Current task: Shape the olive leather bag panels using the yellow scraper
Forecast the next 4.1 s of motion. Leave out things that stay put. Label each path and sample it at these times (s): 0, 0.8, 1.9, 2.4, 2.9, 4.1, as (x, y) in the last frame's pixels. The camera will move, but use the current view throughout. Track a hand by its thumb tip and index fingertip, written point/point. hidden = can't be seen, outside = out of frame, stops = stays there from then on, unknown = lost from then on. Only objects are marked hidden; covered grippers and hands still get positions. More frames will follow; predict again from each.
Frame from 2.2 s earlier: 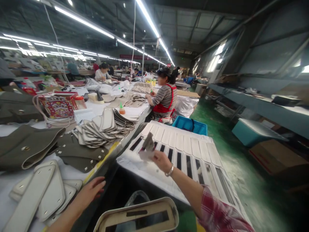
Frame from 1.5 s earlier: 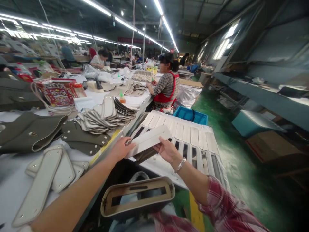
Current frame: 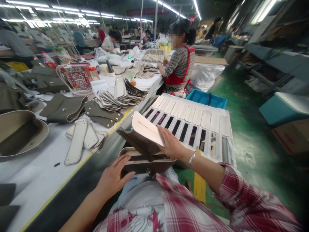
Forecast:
cream oblong base panel: (147, 129) (153, 128) (144, 143) (147, 150) (142, 157) (153, 155)
olive leather bag body: (144, 158) (146, 157) (144, 161) (145, 163) (144, 167) (147, 167)
left hand: (130, 171)/(129, 158) (132, 170)/(136, 167) stops
right hand: (159, 146)/(158, 126) (161, 143)/(163, 124) (153, 154)/(148, 136) (157, 158)/(148, 143) (156, 168)/(145, 150) (175, 157)/(171, 153)

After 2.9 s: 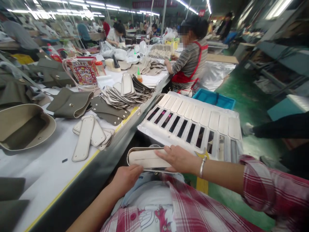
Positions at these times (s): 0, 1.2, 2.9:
cream oblong base panel: (152, 159) (163, 157) (165, 155)
olive leather bag body: (152, 168) (159, 165) (166, 160)
right hand: (166, 170)/(156, 152) (187, 160)/(181, 155) unknown

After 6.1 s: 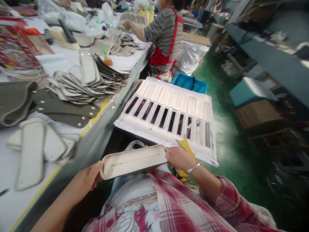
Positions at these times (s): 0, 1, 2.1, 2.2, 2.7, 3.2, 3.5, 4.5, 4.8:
cream oblong base panel: (135, 161) (142, 157) (142, 158) (143, 157) (143, 158) (142, 158) (141, 158) (144, 157) (144, 158)
olive leather bag body: (136, 171) (142, 171) (142, 170) (143, 170) (143, 171) (142, 169) (141, 170) (147, 167) (148, 168)
left hand: (102, 161)/(104, 177) (106, 164)/(104, 173) (111, 162)/(102, 172) (111, 160)/(104, 172) (109, 161)/(104, 170) (111, 162)/(106, 171) (107, 163)/(102, 174) (107, 163)/(100, 174) (104, 160)/(107, 170)

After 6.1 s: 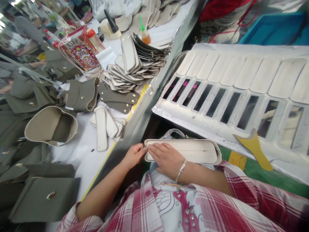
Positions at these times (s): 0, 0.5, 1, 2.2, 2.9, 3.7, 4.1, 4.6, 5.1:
cream oblong base panel: (182, 151) (175, 156) (170, 153) (169, 153) (175, 154) (178, 159) (183, 162) (182, 161) (178, 159)
olive leather bag body: (188, 164) (177, 168) (167, 162) (166, 159) (175, 166) (179, 170) (183, 173) (181, 169) (180, 146)
left hand: (148, 148)/(142, 154) (151, 151)/(143, 155) (191, 173)/(195, 159) (205, 178)/(209, 157) (147, 151)/(143, 150) (187, 149)/(193, 140) (194, 153)/(200, 152) (188, 153)/(199, 146) (162, 149)/(175, 146)
right hand: (154, 169)/(148, 151) (230, 142)/(236, 153) (217, 152)/(222, 159) (205, 150)/(219, 159) unknown

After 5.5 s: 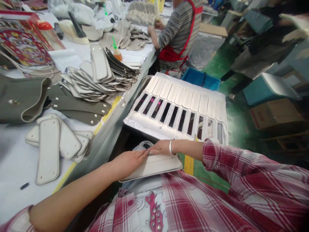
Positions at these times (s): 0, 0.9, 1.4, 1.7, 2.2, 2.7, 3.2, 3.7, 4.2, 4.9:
cream oblong base panel: (152, 166) (148, 167) (152, 165) (150, 169) (148, 169) (147, 167) (149, 159) (151, 159) (145, 163) (142, 162)
olive leather bag body: (151, 175) (147, 174) (152, 154) (151, 158) (149, 157) (148, 155) (147, 152) (147, 152) (145, 153) (142, 154)
left hand: (136, 161)/(148, 154) (116, 170)/(130, 157) (129, 166)/(137, 159) (166, 179)/(168, 169) (170, 171)/(168, 172) (169, 169)/(167, 170) (156, 169)/(152, 171) (155, 166)/(152, 169) (133, 174)/(133, 175) (124, 176)/(124, 177)
right hand: (150, 154)/(145, 154) (136, 156)/(130, 155) (166, 149)/(159, 147) (183, 171)/(180, 161) (179, 169)/(178, 171) (173, 166)/(177, 180) (167, 164)/(164, 174) (160, 164)/(155, 175) (152, 166)/(147, 177) (137, 170)/(131, 183)

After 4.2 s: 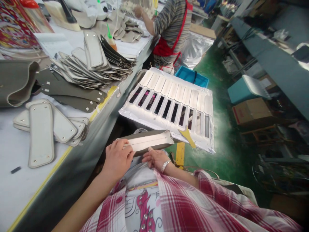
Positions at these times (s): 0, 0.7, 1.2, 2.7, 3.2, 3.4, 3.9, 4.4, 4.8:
cream oblong base panel: (142, 143) (140, 142) (137, 143) (151, 147) (149, 140) (148, 138) (148, 138) (145, 141) (147, 142)
olive leather bag body: (142, 135) (139, 135) (138, 149) (153, 154) (145, 136) (143, 135) (144, 134) (141, 138) (142, 138)
yellow scraper: (188, 137) (188, 137) (188, 137) (186, 129) (171, 140) (169, 138) (169, 138) (170, 139) (170, 141)
left hand: (132, 152)/(131, 153) (124, 154)/(123, 154) (118, 153)/(117, 155) (172, 149)/(170, 131) (171, 133)/(175, 135) (168, 126)/(172, 136) (164, 121)/(171, 135) (164, 127)/(168, 137) (165, 129)/(166, 138)
right hand: (149, 147)/(144, 156) (134, 150)/(130, 161) unknown

